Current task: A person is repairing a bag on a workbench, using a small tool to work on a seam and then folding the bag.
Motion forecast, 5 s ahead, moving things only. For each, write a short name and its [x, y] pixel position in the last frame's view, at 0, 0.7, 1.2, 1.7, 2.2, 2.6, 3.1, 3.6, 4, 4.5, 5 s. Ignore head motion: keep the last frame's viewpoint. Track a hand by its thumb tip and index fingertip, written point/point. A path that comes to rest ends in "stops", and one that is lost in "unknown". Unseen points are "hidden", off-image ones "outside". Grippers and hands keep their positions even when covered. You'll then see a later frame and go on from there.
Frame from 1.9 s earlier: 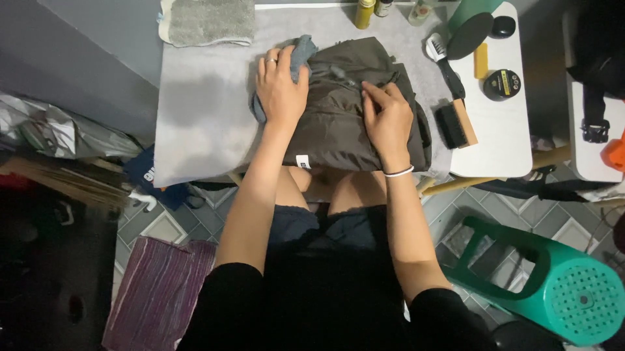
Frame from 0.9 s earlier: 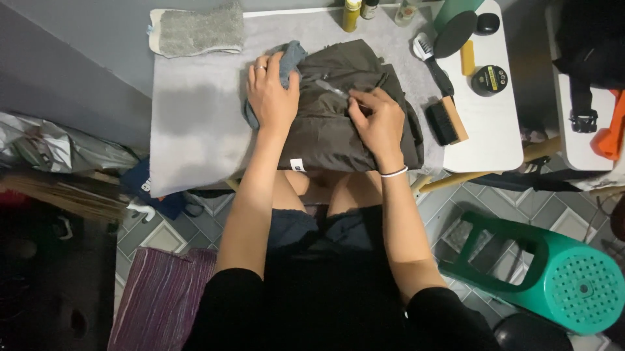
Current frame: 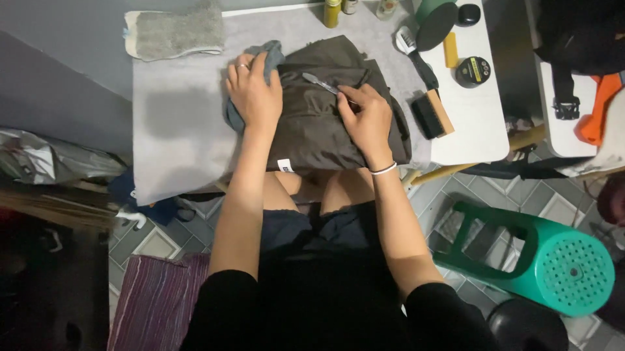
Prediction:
blue-gray cloth: [254, 75] [254, 81] [270, 80] [262, 81] [260, 81] [266, 76] [269, 75] [269, 75] [270, 75] [288, 87] [277, 75]
clear toothbrush: [332, 90] [326, 97] [340, 89] [345, 84] [335, 95] [356, 73] [346, 84] [349, 80] [349, 81] [367, 75] [343, 91]
left hand: [270, 70]/[264, 55] [273, 70]/[267, 57] [295, 88]/[301, 69] [287, 76]/[276, 56] [289, 76]/[280, 58] [303, 78]/[297, 59] [301, 75]/[290, 56] [299, 72]/[291, 55] [299, 73]/[291, 54] [321, 92]/[320, 81] [307, 73]/[299, 56]
right hand: [343, 93]/[340, 87] [340, 98]/[334, 90] [351, 93]/[348, 82] [351, 95]/[348, 84] [351, 96]/[347, 92] [365, 86]/[363, 76] [358, 90]/[356, 88] [362, 97]/[348, 81] [357, 91]/[348, 83] [377, 83]/[371, 76] [363, 96]/[355, 84]

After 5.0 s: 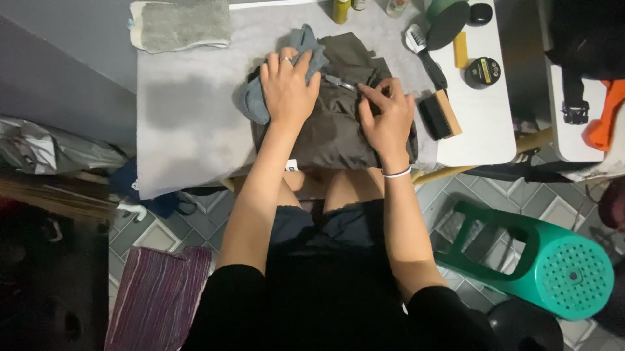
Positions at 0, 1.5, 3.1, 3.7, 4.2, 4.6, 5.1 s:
clear toothbrush: [352, 88] [361, 84] hidden hidden hidden [396, 81] [396, 83]
left hand: [315, 68]/[307, 51] [327, 67]/[308, 48] [315, 73]/[314, 53] [316, 73]/[313, 54] [323, 72]/[315, 52] [355, 91]/[323, 55] [348, 85]/[323, 55]

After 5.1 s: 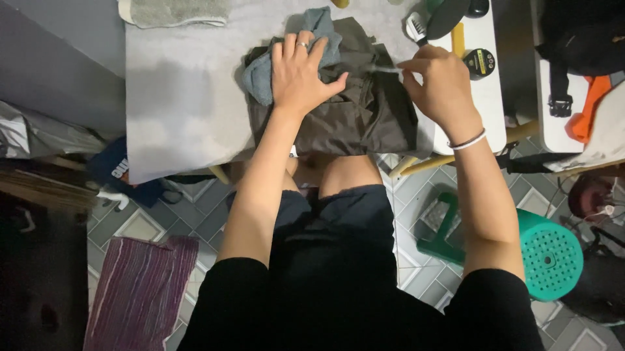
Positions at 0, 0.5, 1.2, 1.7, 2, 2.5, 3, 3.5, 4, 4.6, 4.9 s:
clear toothbrush: [395, 69] [388, 76] [385, 63] [374, 68] [376, 58] [354, 76] [383, 90] [375, 85] [382, 95] [380, 95] [353, 80]
left hand: [347, 69]/[323, 38] [335, 56]/[321, 37] [331, 53]/[320, 36] [324, 54]/[319, 34] [321, 50]/[318, 33] [318, 48]/[318, 32] stops
right hand: [409, 69]/[400, 66] [404, 76]/[396, 76] [393, 75]/[383, 70] [387, 67]/[380, 62] [389, 68]/[376, 61] [370, 78]/[361, 74] [396, 95]/[388, 86] [388, 87]/[381, 81] [393, 102]/[387, 95] [394, 99]/[386, 93] [366, 85]/[358, 79]

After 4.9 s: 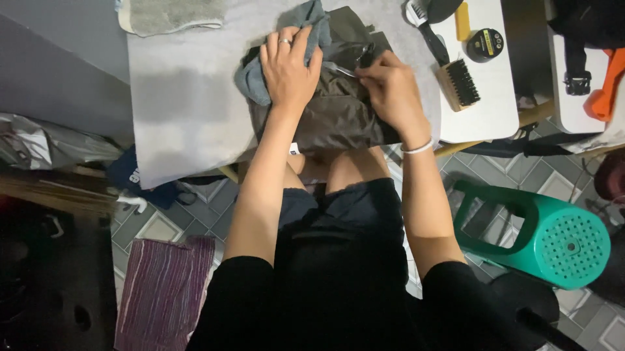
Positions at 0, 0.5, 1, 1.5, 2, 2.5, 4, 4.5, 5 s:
blue-gray cloth: [285, 49] [274, 44] [271, 44] [330, 61] [282, 34] [239, 60] [209, 76] stops
clear toothbrush: [352, 74] [359, 73] [345, 71] [396, 45] [385, 50] [368, 54] [367, 27] [366, 12] [364, 4]
left hand: [314, 42]/[308, 29] [251, 35]/[232, 31] [247, 35]/[229, 32] [357, 78]/[367, 59] [310, 24]/[307, 9] [251, 69]/[255, 50] [293, 76]/[286, 53] [292, 57]/[288, 42] [286, 48]/[283, 56]
right hand: [365, 78]/[356, 73] [375, 77]/[366, 70] [357, 73]/[349, 71] [401, 66]/[396, 58] [386, 74]/[383, 64] [373, 74]/[371, 65] [366, 57]/[373, 53] [365, 37]/[376, 38] [366, 22]/[374, 22]

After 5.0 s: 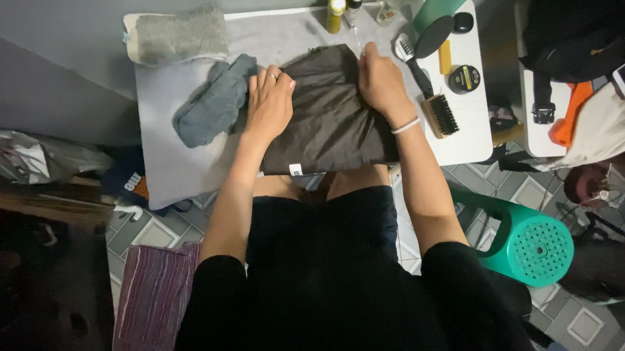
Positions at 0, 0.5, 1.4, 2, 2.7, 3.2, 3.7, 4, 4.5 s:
blue-gray cloth: [215, 101] [215, 101] [215, 101] [215, 101] [215, 101] [215, 101] [215, 101] [216, 102] [305, 74]
clear toothbrush: [359, 45] [362, 42] [361, 49] [330, 62] [331, 62] [331, 64] [338, 60] [368, 60] [382, 59]
left hand: [289, 83]/[286, 90] [315, 99]/[312, 82] [323, 114]/[305, 78] [320, 116]/[302, 81] [320, 116]/[294, 77] [313, 120]/[283, 82] [273, 134]/[254, 109] [249, 102]/[222, 70] [321, 84]/[329, 54]
right hand: [361, 61]/[368, 60] [359, 60]/[367, 63] [359, 66]/[365, 70] [336, 75]/[343, 82] [340, 75]/[343, 84] [338, 79]/[343, 83] [342, 78]/[346, 81] [359, 68]/[360, 77] [369, 70]/[372, 70]

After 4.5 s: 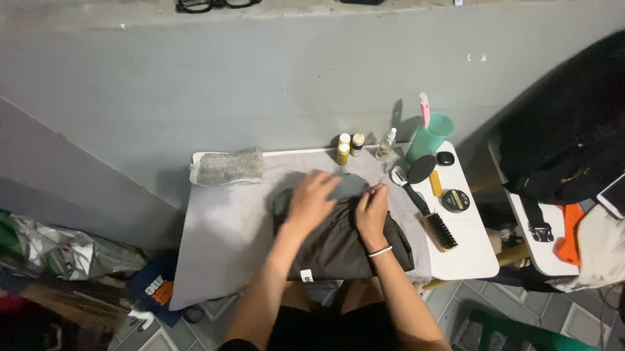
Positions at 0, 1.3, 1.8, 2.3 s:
blue-gray cloth: [318, 193] [298, 194] [319, 192] [254, 212]
clear toothbrush: [380, 183] [374, 173] [363, 173] [361, 174]
left hand: [330, 201]/[336, 180] [313, 200]/[315, 182] [346, 200]/[348, 191] [278, 211]/[274, 201]
right hand: [371, 191]/[373, 191] [366, 185]/[368, 191] [362, 193]/[362, 194] [358, 191]/[360, 193]

